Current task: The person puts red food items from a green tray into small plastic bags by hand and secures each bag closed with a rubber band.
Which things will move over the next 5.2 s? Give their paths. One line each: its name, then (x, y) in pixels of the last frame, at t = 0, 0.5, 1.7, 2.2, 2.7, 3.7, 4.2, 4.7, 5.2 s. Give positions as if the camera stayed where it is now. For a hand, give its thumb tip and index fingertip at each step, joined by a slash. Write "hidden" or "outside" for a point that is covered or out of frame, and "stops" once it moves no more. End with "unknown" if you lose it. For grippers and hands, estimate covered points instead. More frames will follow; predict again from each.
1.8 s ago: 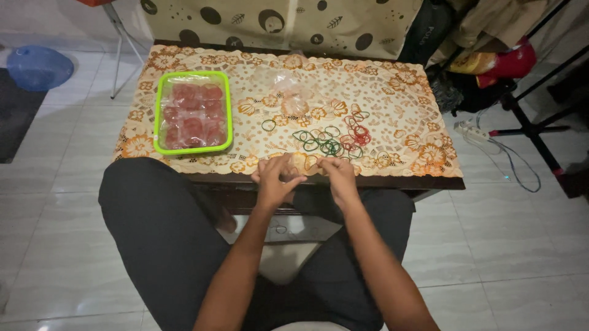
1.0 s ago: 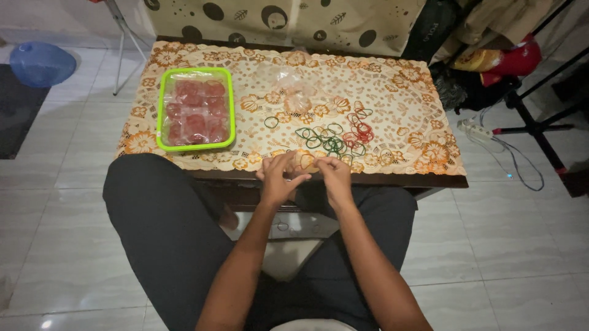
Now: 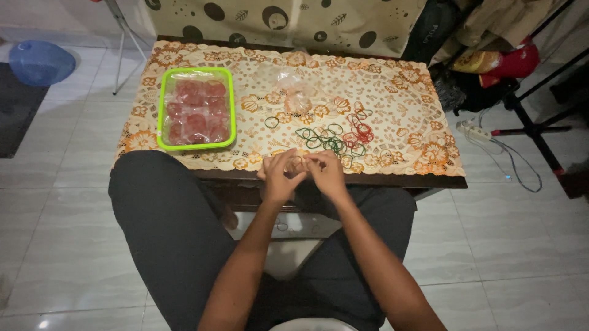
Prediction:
small clear plastic bag with red food: (294, 167) (297, 171) (301, 167) (306, 159) (308, 155) (303, 163) (295, 167) (292, 170) (291, 175)
red rubber band: hidden hidden hidden hidden (350, 120) (320, 159) (310, 163) (308, 170) (304, 171)
left hand: (304, 174)/(295, 150) (305, 177)/(300, 155) (319, 172)/(304, 151) (322, 168)/(305, 148) (324, 164)/(306, 143) (318, 174)/(304, 148) (309, 177)/(298, 150) (306, 181)/(296, 153) (302, 186)/(294, 160)
right hand: (308, 163)/(305, 156) (306, 174)/(304, 161) (342, 141)/(343, 139) (347, 122)/(349, 124) (348, 121)/(349, 122) (323, 158)/(322, 155) (315, 163)/(313, 161) (310, 168)/(309, 166) (310, 169)/(309, 168)

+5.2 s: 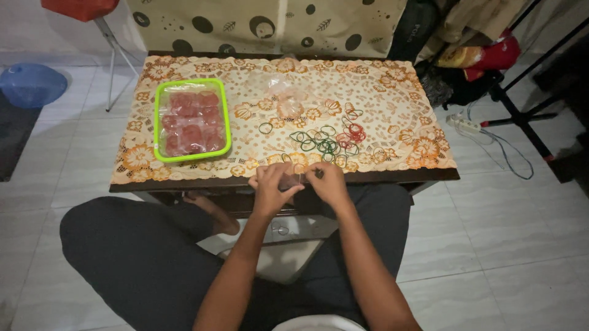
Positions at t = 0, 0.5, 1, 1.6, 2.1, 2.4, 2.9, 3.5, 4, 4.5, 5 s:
small clear plastic bag with red food: (289, 179) (284, 177) (281, 179) (288, 179) (289, 176) (290, 169) (292, 155) (297, 132) (298, 132) (304, 141) (291, 142)
red rubber band: (302, 175) (295, 170) (296, 173) (296, 172) (298, 169) (297, 164) (297, 145) hidden hidden hidden hidden
left hand: (301, 189)/(291, 165) (295, 186)/(283, 162) (293, 188)/(282, 163) (299, 189)/(290, 164) (302, 184)/(292, 159) (300, 180)/(293, 155) (303, 162)/(290, 139) (305, 138)/(297, 114) (299, 130)/(296, 109) (296, 132)/(295, 121) (287, 132)/(286, 126)
right hand: (307, 172)/(307, 171) (296, 172)/(302, 172) (303, 172)/(304, 169) (299, 174)/(300, 171) (303, 170)/(302, 168) (301, 166)/(300, 164) (304, 142)/(302, 150) (302, 128)/(299, 127) (312, 127)/(304, 125) (317, 134)/(303, 131) (301, 138)/(296, 115)

